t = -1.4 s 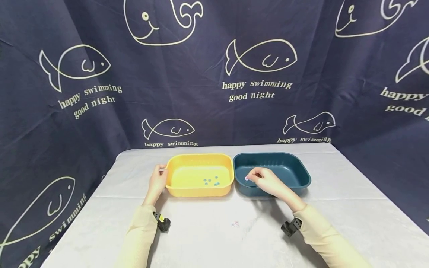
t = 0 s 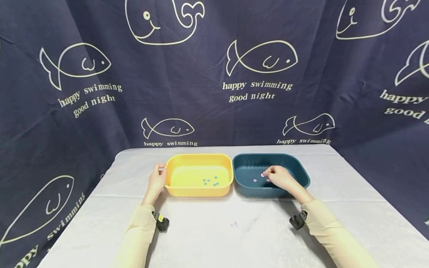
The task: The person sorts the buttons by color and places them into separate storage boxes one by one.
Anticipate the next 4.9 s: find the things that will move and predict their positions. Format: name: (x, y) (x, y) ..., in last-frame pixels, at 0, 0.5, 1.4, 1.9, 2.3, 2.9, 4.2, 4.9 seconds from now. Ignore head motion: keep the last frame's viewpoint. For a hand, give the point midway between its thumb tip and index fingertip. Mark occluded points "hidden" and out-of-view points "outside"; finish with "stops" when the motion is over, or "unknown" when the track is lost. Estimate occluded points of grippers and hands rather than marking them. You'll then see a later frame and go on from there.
right hand: (268, 176) (271, 176) (270, 174) (265, 175) (257, 177) (244, 189) (236, 211) (240, 221)

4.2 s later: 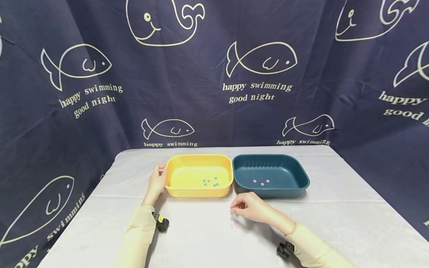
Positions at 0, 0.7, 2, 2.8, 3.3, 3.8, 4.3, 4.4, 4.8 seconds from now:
small pink button: (236, 223) (236, 223) (234, 224) (233, 213) (238, 195) (244, 185) (250, 177) (252, 174) (257, 171)
right hand: (236, 212) (240, 222) (240, 225) (239, 215) (242, 197) (248, 187) (253, 178) (255, 175) (260, 172)

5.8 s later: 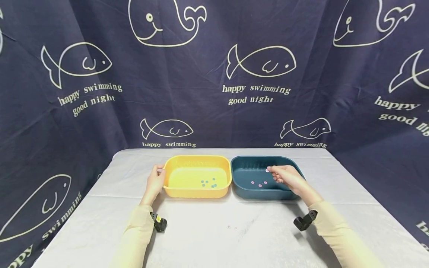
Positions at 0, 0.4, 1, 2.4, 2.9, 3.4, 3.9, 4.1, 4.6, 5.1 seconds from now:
small pink button: (267, 170) (271, 171) (271, 186) stops
right hand: (272, 172) (278, 173) (280, 173) (255, 185) (246, 197) (240, 211) (240, 222) (239, 227) (241, 230) (242, 231)

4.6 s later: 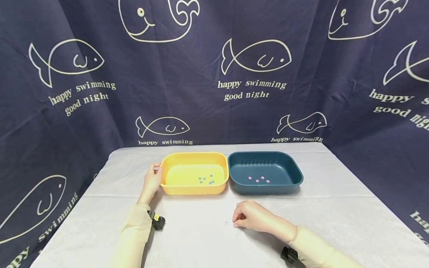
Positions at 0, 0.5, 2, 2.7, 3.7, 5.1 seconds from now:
small pink button: (235, 225) (234, 225) (232, 211) (235, 192) (241, 175) (251, 174)
right hand: (239, 226) (239, 227) (236, 213) (240, 194) (246, 177) (256, 176)

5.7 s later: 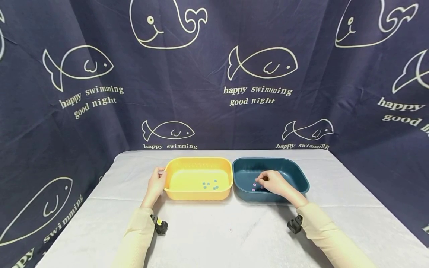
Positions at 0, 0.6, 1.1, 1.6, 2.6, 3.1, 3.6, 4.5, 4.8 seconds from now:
right hand: (262, 182) (261, 182) (258, 184) (254, 187) (240, 203) (236, 215) (234, 221) (236, 233) (234, 232)

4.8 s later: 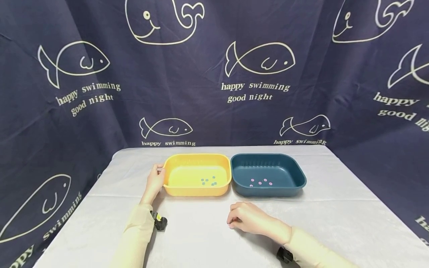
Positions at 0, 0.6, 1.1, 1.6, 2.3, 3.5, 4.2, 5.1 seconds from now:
small pink button: (229, 226) (230, 226) (229, 227) (231, 219) (236, 201) (246, 179) (251, 174) (257, 171)
right hand: (233, 227) (235, 226) (235, 226) (235, 218) (241, 202) (251, 179) (256, 174) (264, 172)

